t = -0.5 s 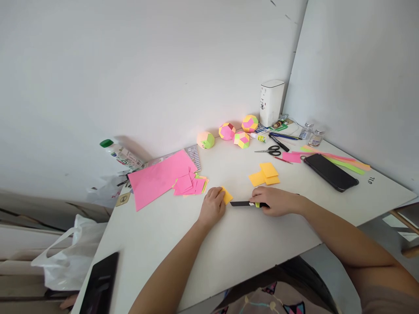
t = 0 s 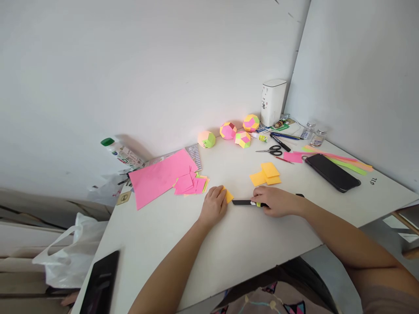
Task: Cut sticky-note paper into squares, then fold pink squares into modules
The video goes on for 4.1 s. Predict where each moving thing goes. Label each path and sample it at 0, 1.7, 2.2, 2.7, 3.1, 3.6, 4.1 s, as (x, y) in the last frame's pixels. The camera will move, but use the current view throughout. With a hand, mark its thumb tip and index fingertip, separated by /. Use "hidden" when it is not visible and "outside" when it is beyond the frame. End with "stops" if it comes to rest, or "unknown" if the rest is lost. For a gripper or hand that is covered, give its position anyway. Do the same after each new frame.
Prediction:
black and yellow utility knife: (265, 203) hidden hidden (266, 208) (266, 210) (267, 208) (271, 210)
left hand: (223, 198)/(229, 193) (226, 200)/(230, 194) (227, 200)/(230, 194) (226, 201)/(231, 194) (226, 201)/(231, 196) (227, 202)/(232, 195) (227, 203)/(233, 201)

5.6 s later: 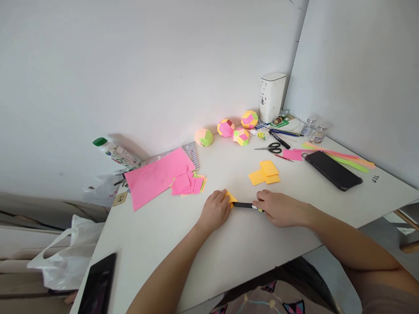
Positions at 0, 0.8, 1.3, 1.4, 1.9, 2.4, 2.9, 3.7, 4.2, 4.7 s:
black and yellow utility knife: (268, 208) (265, 211) (265, 208) (265, 208) (267, 206) (269, 203) (269, 206) (264, 203) (262, 202) (261, 200)
left hand: (229, 203)/(231, 201) (235, 205)/(233, 199) (239, 209)/(233, 199) (236, 207)/(233, 199) (234, 206)/(233, 198) (236, 203)/(231, 202) (233, 204)/(231, 203) stops
right hand: (268, 211)/(257, 210) (270, 215)/(259, 213) (270, 215)/(258, 209) (270, 215)/(257, 209) (272, 212)/(261, 209) (271, 209)/(258, 205) (272, 214)/(260, 210) (266, 209)/(255, 204) (264, 209)/(252, 203) (261, 207)/(251, 202)

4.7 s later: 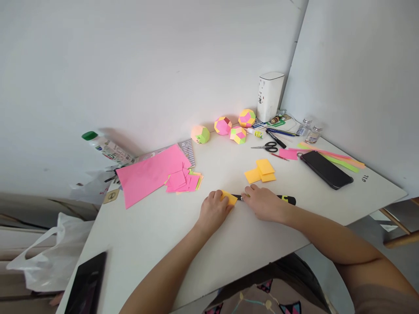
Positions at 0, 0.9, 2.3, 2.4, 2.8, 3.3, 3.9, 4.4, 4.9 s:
black and yellow utility knife: (256, 198) (249, 192) (247, 182) (246, 182) (246, 182) (246, 182) (261, 186) (264, 191) (264, 190)
folded yellow paper: (230, 199) (228, 199) (226, 200) (226, 200) (221, 191) (227, 201) stops
left hand: (228, 203)/(224, 206) (228, 202)/(223, 206) (220, 198)/(222, 202) (219, 198)/(223, 199) (230, 208)/(238, 201) (228, 204)/(231, 197) (219, 198)/(225, 195) (225, 203)/(228, 196) (225, 203)/(228, 195)
right hand: (256, 205)/(246, 200) (245, 197)/(238, 194) (244, 188)/(233, 179) (244, 188)/(233, 179) (244, 187)/(233, 179) (244, 187)/(233, 180) (259, 187)/(245, 188) (264, 194)/(250, 195) (264, 194)/(250, 195)

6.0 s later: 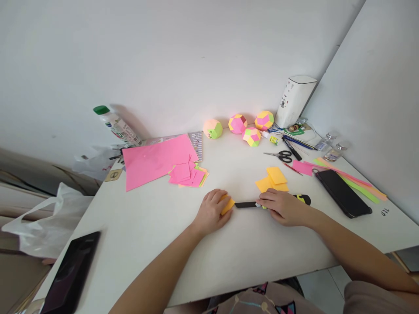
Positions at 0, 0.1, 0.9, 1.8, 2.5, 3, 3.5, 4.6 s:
black and yellow utility knife: (271, 203) (271, 203) (269, 206) (271, 207) (272, 214) (270, 213) (265, 207) (258, 200)
left hand: (230, 209)/(233, 200) (228, 208)/(233, 200) (228, 203)/(227, 208) (226, 204)/(228, 205) (226, 207)/(227, 214) stops
right hand: (270, 207)/(255, 204) (270, 207)/(255, 204) (268, 210)/(253, 208) (268, 212)/(254, 207) (268, 219)/(254, 210) (264, 217)/(252, 208) (261, 213)/(250, 206) (251, 205)/(241, 198)

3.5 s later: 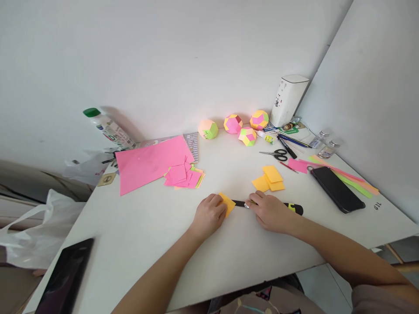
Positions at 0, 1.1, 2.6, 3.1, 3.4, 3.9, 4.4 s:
black and yellow utility knife: (262, 206) (255, 199) (263, 202) (266, 197) (265, 197) (262, 209) (263, 209)
left hand: (222, 206)/(223, 214) (222, 206)/(222, 214) (209, 198)/(215, 192) (218, 205)/(222, 203) (217, 205)/(223, 200) stops
right hand: (258, 212)/(247, 205) (248, 204)/(238, 198) (259, 207)/(246, 202) (262, 201)/(249, 196) (262, 200)/(249, 196) (261, 213)/(247, 210) (261, 216)/(246, 211)

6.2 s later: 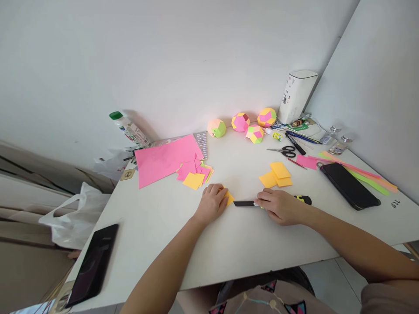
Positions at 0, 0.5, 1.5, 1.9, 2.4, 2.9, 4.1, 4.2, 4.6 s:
left hand: (225, 197)/(230, 191) (225, 197)/(230, 192) (225, 197)/(230, 192) (225, 198)/(229, 192) (231, 202)/(235, 198) (233, 204)/(237, 198) (233, 204)/(233, 203) (233, 204)/(233, 201) (233, 203)/(229, 207)
right hand: (268, 208)/(253, 205) (268, 208)/(253, 205) (268, 208)/(253, 204) (268, 208)/(253, 204) (266, 213)/(253, 206) (266, 214)/(254, 209) (262, 208)/(251, 202) (261, 207)/(251, 200) (260, 204)/(250, 198)

